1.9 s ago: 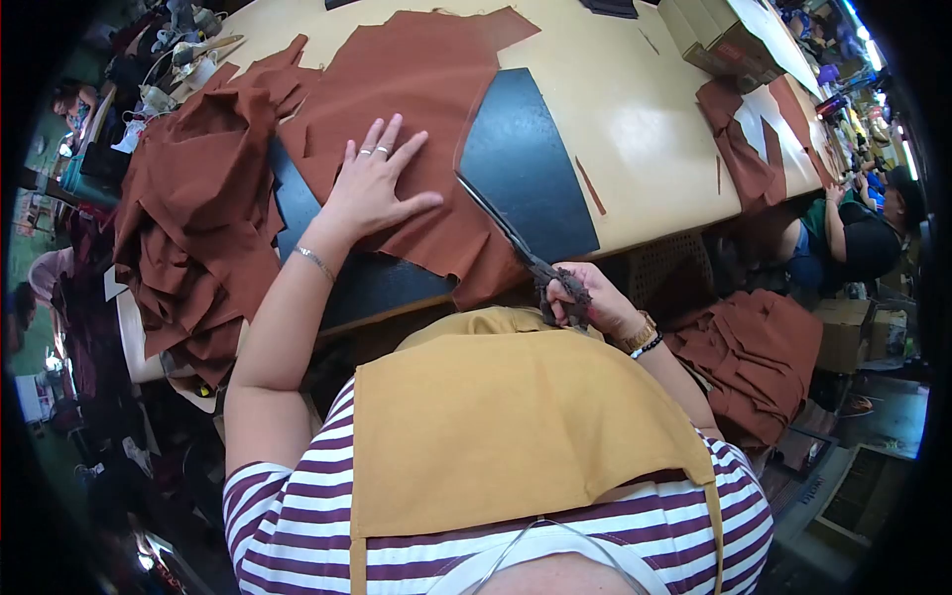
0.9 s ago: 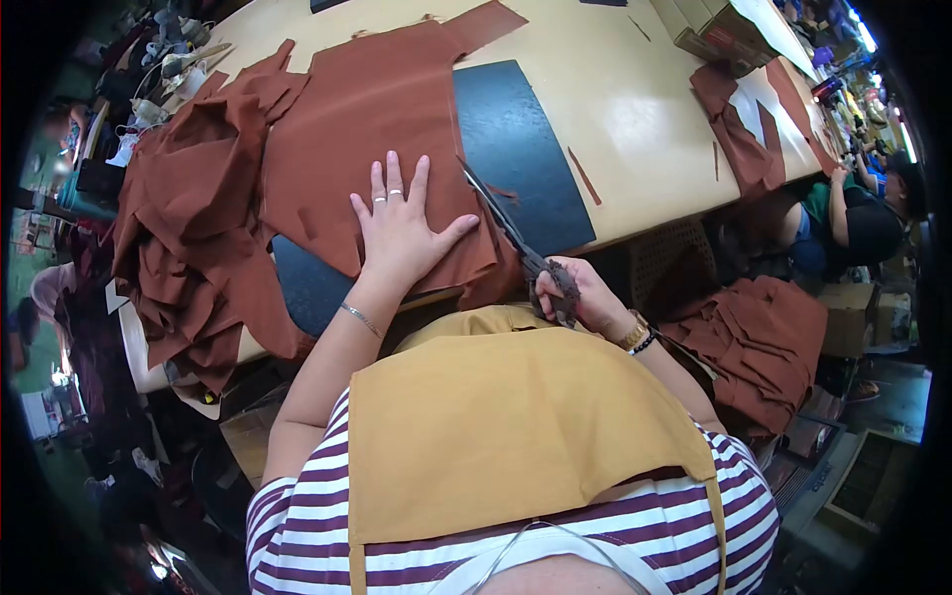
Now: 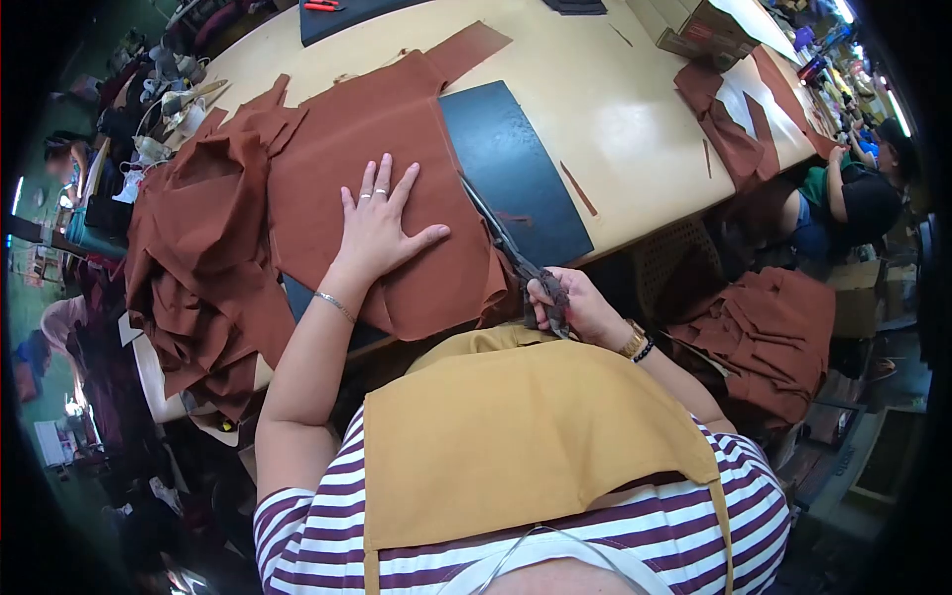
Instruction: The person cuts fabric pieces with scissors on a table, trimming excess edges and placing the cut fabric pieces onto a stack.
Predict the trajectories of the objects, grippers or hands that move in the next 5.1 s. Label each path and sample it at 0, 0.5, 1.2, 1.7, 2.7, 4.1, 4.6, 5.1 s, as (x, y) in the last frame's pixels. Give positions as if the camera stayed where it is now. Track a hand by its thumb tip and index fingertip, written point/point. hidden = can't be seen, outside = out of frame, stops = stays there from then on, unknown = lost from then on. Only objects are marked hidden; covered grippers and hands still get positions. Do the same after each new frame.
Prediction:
large metal scissors: (522, 263) (522, 260) (521, 263) (518, 263) (507, 237) (518, 256) stops
rust-brown fabric panel: hidden hidden hidden hidden (376, 209) (369, 221) (391, 250) (396, 262)
right hand: (529, 279)/(534, 298) (528, 272)/(532, 291) (527, 278)/(531, 294) (521, 280)/(527, 296) (516, 254)/(521, 276) (522, 275)/(529, 291) (528, 278)/(539, 296) (525, 280)/(537, 295)

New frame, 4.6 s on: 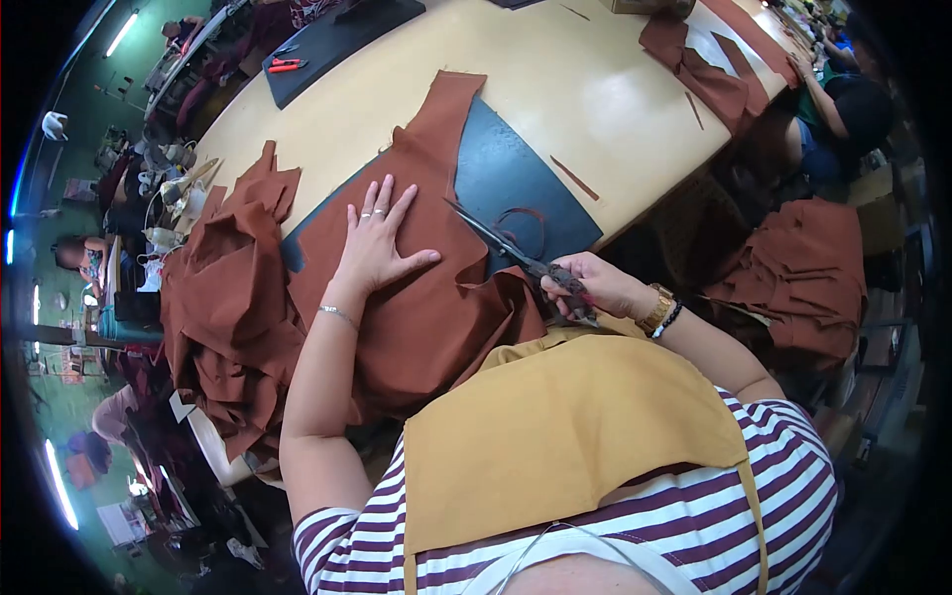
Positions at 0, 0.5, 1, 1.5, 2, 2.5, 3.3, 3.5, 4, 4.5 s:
rust-brown fabric panel: (409, 283) (416, 293) (423, 303) (423, 296) (432, 293) (450, 293) (443, 288) (450, 295) (462, 297) (466, 300)

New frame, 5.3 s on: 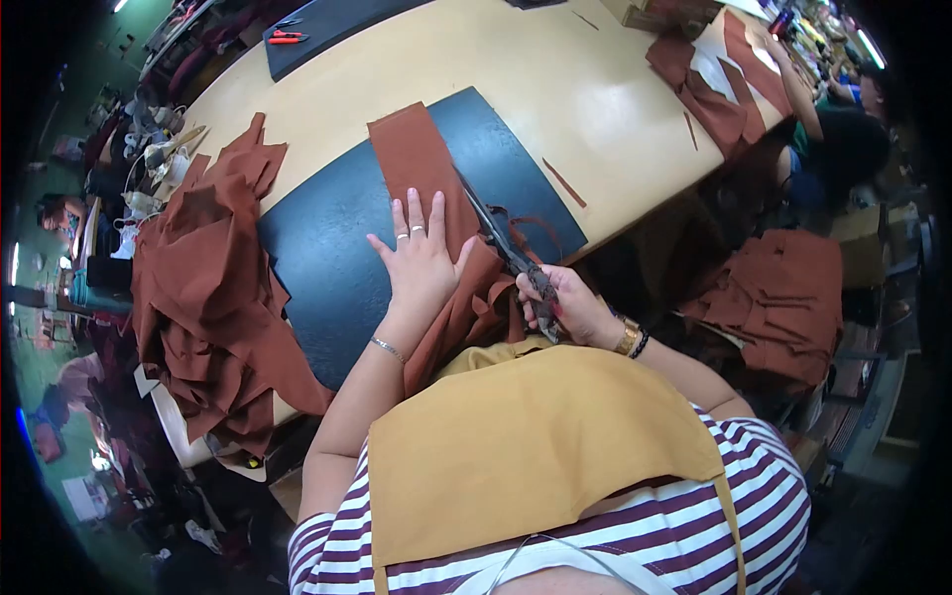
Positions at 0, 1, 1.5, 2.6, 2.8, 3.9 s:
large metal scissors: (518, 260) (570, 244) (566, 244) (566, 247) (571, 252) (622, 134)
rust-brown fabric panel: (464, 290) (434, 307) (428, 314) (427, 317) (427, 317) (405, 301)
left hand: (468, 243)/(434, 195) (426, 238)/(447, 205) (424, 261)/(447, 230) (435, 273)/(460, 244) (436, 274)/(463, 246) (430, 201)/(449, 173)
right hand: (520, 279)/(520, 291) (609, 259)/(598, 288) (590, 269)/(597, 279) (585, 273)/(591, 281) (588, 277)/(592, 285) (619, 158)/(615, 160)

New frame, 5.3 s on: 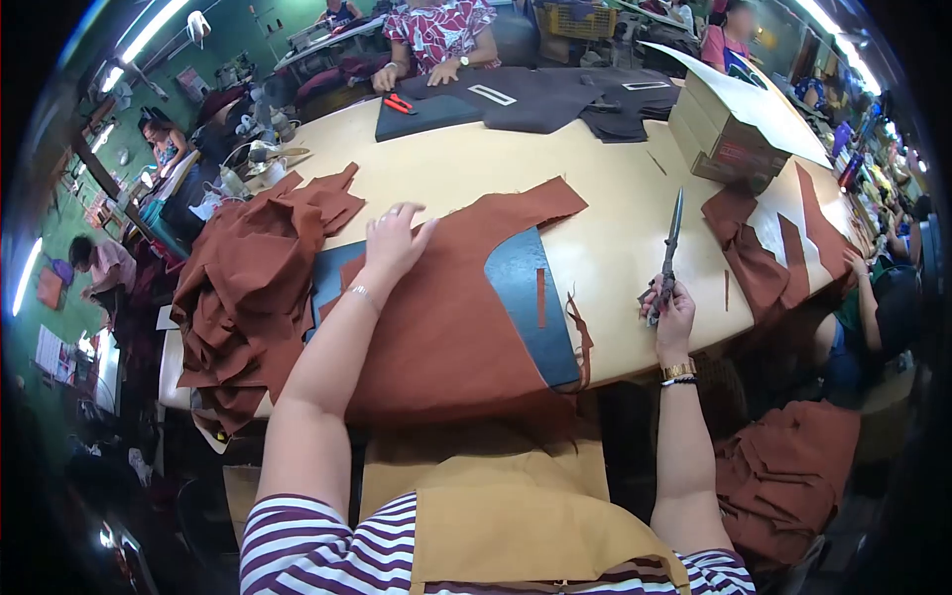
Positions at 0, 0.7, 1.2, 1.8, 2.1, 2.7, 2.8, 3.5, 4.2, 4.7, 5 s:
large metal scissors: (668, 265) (668, 265) (668, 266) (551, 240) (512, 243) (666, 280) (671, 278) (669, 287) stops
rust-brown fabric panel: (439, 320) (458, 316) (457, 315) (460, 319) (451, 320) (437, 340) (432, 351) (265, 275) (257, 272) stops
rust-brown fabric panel: hidden hidden hidden hidden hidden hidden hidden (804, 470) (802, 462) (853, 393) (747, 243)
left hand: (433, 226)/(418, 215) (464, 197)/(465, 203) (453, 188)/(453, 190) (449, 190)/(448, 188) (449, 191)/(448, 189) (462, 306)/(461, 258) (438, 306)/(451, 279) (237, 271)/(233, 250) (482, 335)/(490, 287) (589, 508)/(624, 468) (494, 391)/(509, 346)
right hand: (658, 282)/(653, 282) (659, 281)/(654, 282) (659, 281)/(654, 281) (576, 288)/(591, 277) (534, 279)/(552, 264) (663, 299)/(670, 297) (672, 303)/(680, 300) (739, 396)/(754, 386) (789, 466)/(796, 460) (865, 400)/(865, 403) (673, 203)/(668, 190)

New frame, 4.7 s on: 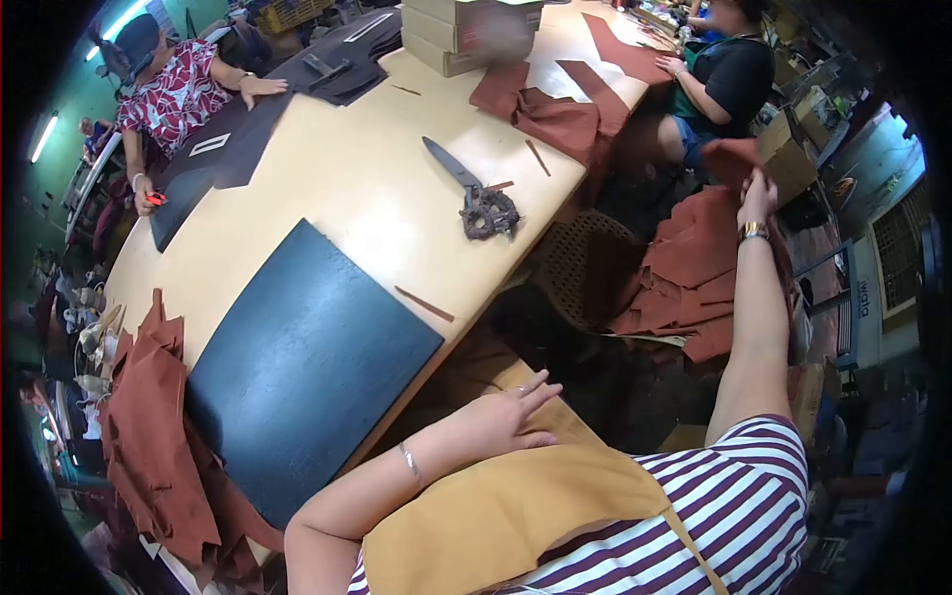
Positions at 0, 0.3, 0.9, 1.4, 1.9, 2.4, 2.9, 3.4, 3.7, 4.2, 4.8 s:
large metal scissors: (474, 189) (474, 189) (474, 189) (474, 189) (474, 189) (476, 192) (495, 185) (476, 301) (447, 360) (419, 369) (427, 374)
rust-brown fabric panel: (732, 167) (491, 109) (217, 357) (266, 395) (254, 330) (250, 384) (220, 385) (216, 375) (221, 375) (217, 382) (217, 388)
left hand: (547, 438)/(550, 381) (363, 420)/(340, 374) (260, 410)/(238, 383) (296, 449)/(278, 429) (234, 328)/(194, 318) (249, 390)/(216, 351) (248, 412)/(217, 370) (334, 329)/(312, 290) (325, 310)/(322, 284) (330, 386)/(316, 348) (339, 392)/(316, 347)
right hand: (750, 166)/(751, 168) (405, 123)/(394, 114) (363, 426)/(340, 418) (429, 303)/(424, 288) (533, 268)/(524, 258) (478, 235)/(477, 216) (499, 211)/(510, 211) (478, 327)/(478, 335) (475, 371)/(476, 398) (440, 387)/(444, 407) (438, 405)/(447, 412)

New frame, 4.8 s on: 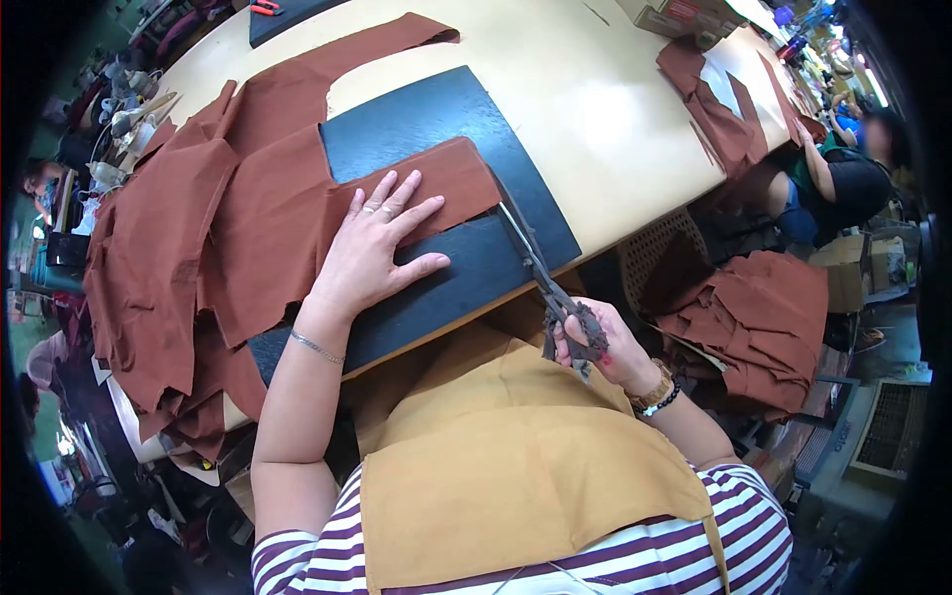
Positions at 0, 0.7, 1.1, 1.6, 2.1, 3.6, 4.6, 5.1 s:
large metal scissors: (546, 283) (551, 280) (552, 280) (551, 274) (551, 266) (566, 313) (534, 342) (528, 335)
rust-brown fabric panel: (280, 201) (286, 197) (286, 198) (288, 198) (286, 194) (302, 130) (305, 142) (315, 153)
left hand: (442, 261)/(437, 199) (454, 281)/(447, 208) (458, 289)/(455, 213) (464, 299)/(463, 219) (468, 308)/(468, 225) (385, 321)/(385, 267) (420, 311)/(427, 288) (419, 312)/(374, 241)
right hand: (561, 320)/(562, 331) (562, 317)/(562, 328) (561, 316)/(559, 324) (558, 308)/(556, 315) (558, 298)/(554, 307) (603, 348)/(603, 353) (564, 374)/(571, 377) (557, 367)/(562, 372)

